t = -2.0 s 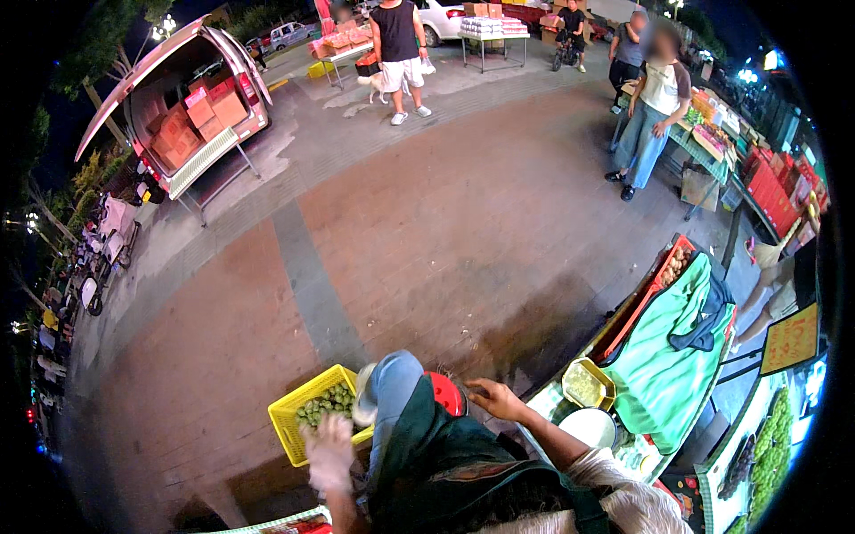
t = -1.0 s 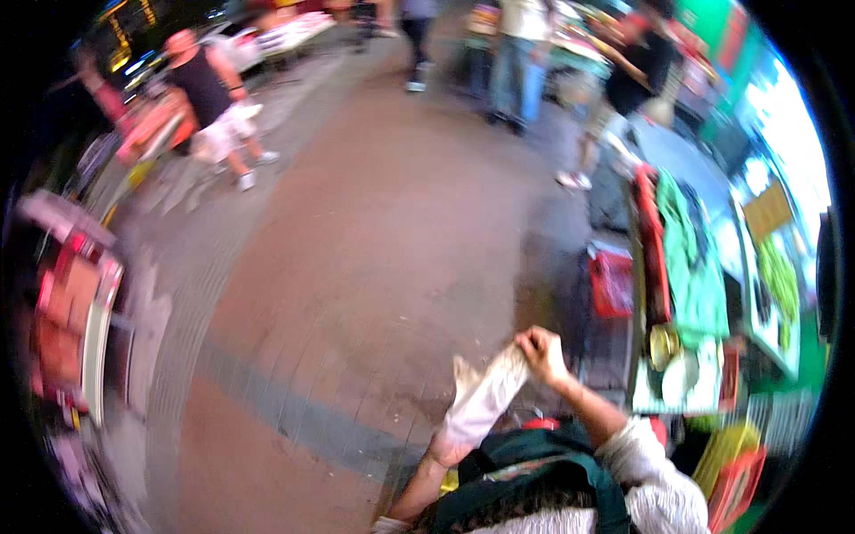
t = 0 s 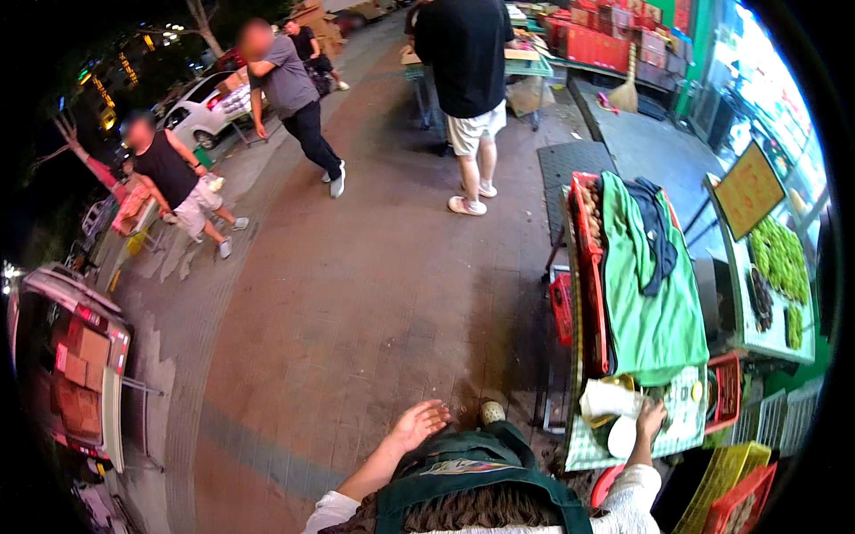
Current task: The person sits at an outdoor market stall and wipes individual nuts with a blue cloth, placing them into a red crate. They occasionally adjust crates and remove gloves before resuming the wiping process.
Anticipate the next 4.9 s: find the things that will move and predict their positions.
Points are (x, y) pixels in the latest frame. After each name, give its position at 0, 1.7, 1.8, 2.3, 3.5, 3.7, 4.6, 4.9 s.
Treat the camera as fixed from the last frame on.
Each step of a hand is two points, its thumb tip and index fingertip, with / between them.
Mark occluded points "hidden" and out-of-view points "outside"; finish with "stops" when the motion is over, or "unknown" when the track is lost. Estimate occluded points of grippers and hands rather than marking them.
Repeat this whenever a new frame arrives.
left hand: (426, 403)/(440, 402) (339, 361)/(354, 369) (343, 361)/(360, 364) (357, 364)/(361, 366) (371, 382)/(362, 384) (357, 333)/(348, 350) (299, 200)/(295, 215) (357, 74)/(352, 73)
right hand: (647, 402)/(661, 399) (375, 340)/(383, 344) (383, 330)/(361, 331) (369, 329)/(364, 331) (373, 318)/(367, 322) (388, 277)/(381, 284) (379, 194)/(372, 201) (376, 169)/(371, 175)

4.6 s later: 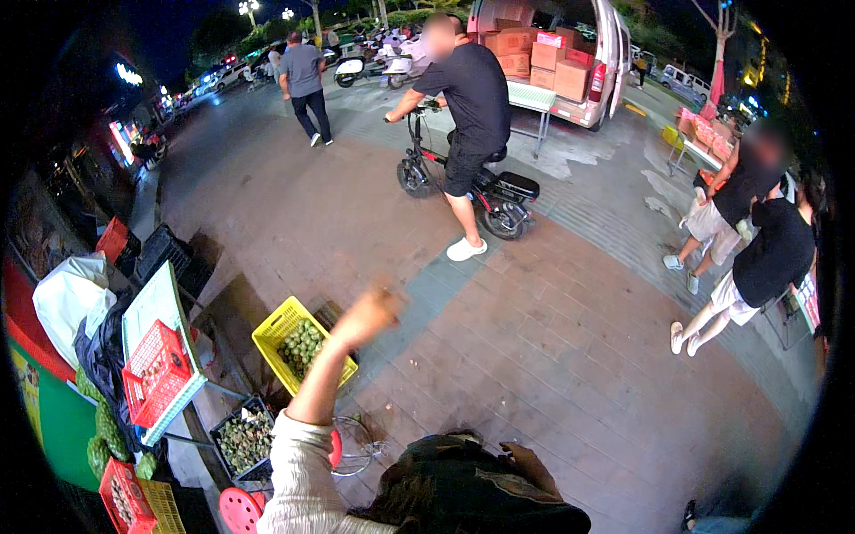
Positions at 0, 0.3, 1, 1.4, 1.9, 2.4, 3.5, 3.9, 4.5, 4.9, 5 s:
left hand: (404, 305)/(401, 296) outside unknown
right hand: (498, 459)/(499, 443) (572, 475)/(573, 462) (655, 504)/(655, 493) (678, 517)/(678, 507) outside/(664, 527) outside/(662, 526) outside outside (557, 516)/(552, 506) (507, 492)/(495, 489) (502, 489)/(489, 487)

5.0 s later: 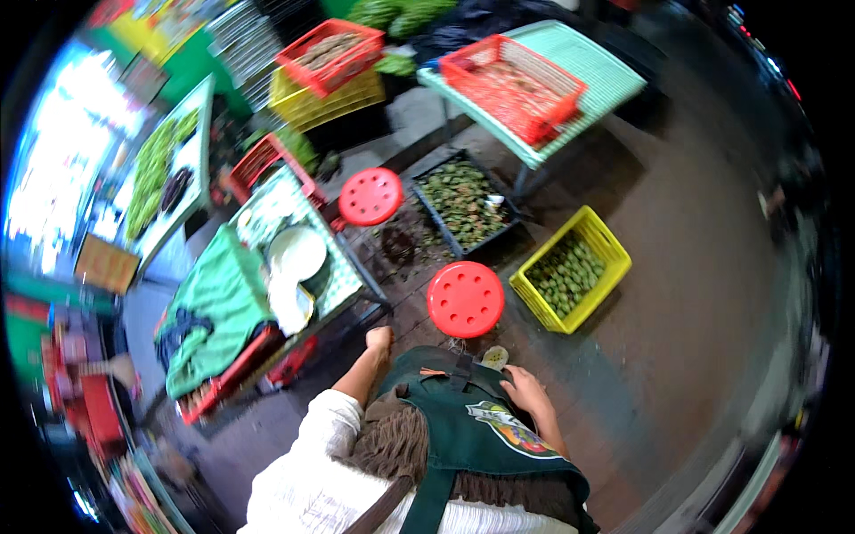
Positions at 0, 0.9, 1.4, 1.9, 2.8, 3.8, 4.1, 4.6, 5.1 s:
left hand: (396, 325)/(398, 332) (274, 335)/(293, 342) (276, 337)/(279, 342) (283, 276)/(282, 279) (295, 222)/(312, 208) (324, 217)/(356, 224) (326, 250)/(326, 260) (345, 262)/(344, 276) (306, 257)/(306, 267)
right hand: (502, 383)/(508, 366) (361, 294)/(360, 291) (353, 285)/(352, 281) (288, 284)/(277, 258) (320, 262)/(319, 257) (295, 275)/(296, 278) (314, 295)/(309, 297) (441, 340)/(433, 336) (412, 283)/(405, 285)

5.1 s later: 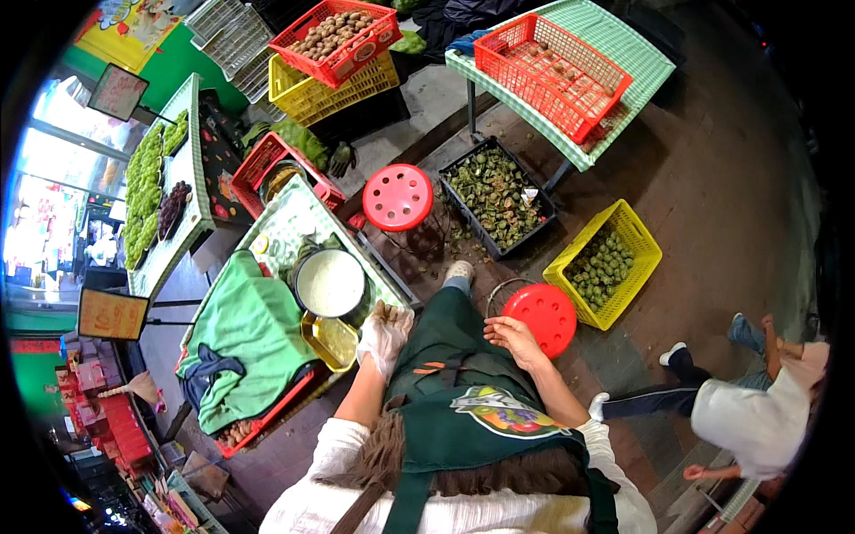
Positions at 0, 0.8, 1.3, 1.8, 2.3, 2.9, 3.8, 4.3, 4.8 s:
red plastic crate full of walnuts: (335, 39) (335, 39) (335, 39) (335, 39) (336, 51) (340, 30) (337, 31) (375, 83) (407, 91)
left hand: (379, 300)/(383, 314) (374, 185)/(378, 189) (340, 164)/(348, 171) (292, 108)/(295, 103) (296, 78)/(294, 81) (293, 54)/(289, 53) (310, 24)/(311, 20) (365, 62)/(374, 62) (380, 82)/(384, 79)
right hand: (495, 325)/(486, 323) (482, 222)/(477, 225) (498, 168)/(493, 173) (510, 138)/(507, 147) (406, 24)/(411, 15) (388, 23)/(390, 22) (339, 60)/(348, 62) (384, 133)/(383, 139) (432, 119)/(436, 122)

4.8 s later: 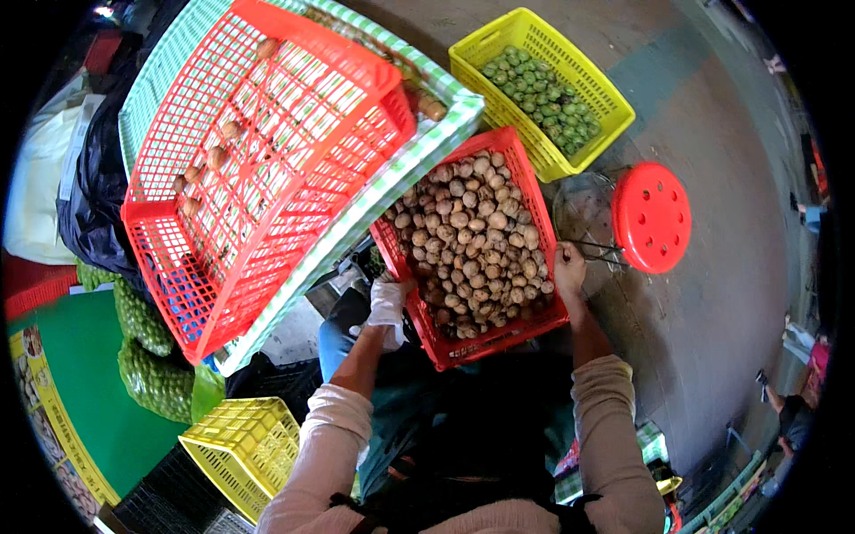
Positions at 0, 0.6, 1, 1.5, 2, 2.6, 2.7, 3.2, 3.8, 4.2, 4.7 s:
red plastic crate full of walnuts: (470, 248) (473, 249) (468, 268) (442, 319) stops
blue cloth: (180, 300) (180, 300) (191, 312) (215, 439) (466, 438) (468, 423) (496, 439) (544, 392) (528, 370) (449, 372) (405, 412)
brown walnut: hidden hidden hidden hidden hidden hidden hidden hidden hidden (430, 357) (395, 377)
left hand: (414, 281)/(411, 271) (337, 321)/(328, 320) (210, 334)/(205, 336) (183, 509)/(161, 476) (432, 430)/(418, 425) (465, 486)/(460, 472) (433, 421)/(428, 411) (426, 298)/(425, 290) (437, 300)/(433, 292) (440, 374)/(416, 344) (403, 384)/(374, 371)
right hand: (556, 247)/(558, 243) (549, 269)/(558, 252) (523, 313)/(539, 293) (484, 398)/(482, 367) (474, 420)/(480, 393) (504, 378)/(491, 358) (500, 406)/(490, 387) (509, 374)/(501, 355) (510, 352)/(504, 335) (426, 354)/(419, 330) (370, 400)/(362, 379)

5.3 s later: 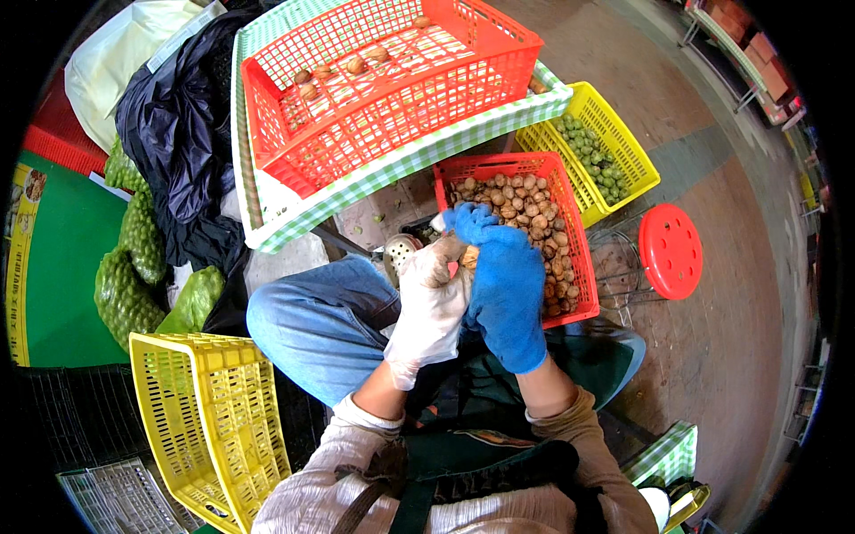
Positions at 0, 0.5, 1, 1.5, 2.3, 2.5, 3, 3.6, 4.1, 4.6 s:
blue cloth: (505, 286) (511, 280) (515, 284) (510, 279) (510, 290) (512, 287) (515, 302) (519, 306) (525, 293) (521, 303)
brown walnut: (470, 259) (473, 271) (471, 262) (476, 271) (480, 255) (493, 255) (490, 281) (488, 284) (480, 274) (475, 291)
left hand: (473, 258)/(468, 243) (488, 262)/(485, 255) (472, 255)/(485, 257) (491, 279)/(493, 263) (471, 262)/(481, 239) (481, 256)/(475, 226) (492, 294)/(478, 271) (493, 297)/(485, 267) (471, 280)/(472, 253) (484, 301)/(478, 285)
right hand: (474, 249)/(468, 229) (476, 259)/(470, 245) (465, 265)/(468, 230) (477, 258)/(467, 236) (477, 258)/(479, 234) (488, 260)/(483, 244) (494, 275)/(484, 263) (505, 278)/(496, 267) (493, 274)/(480, 247) (482, 280)/(482, 268)

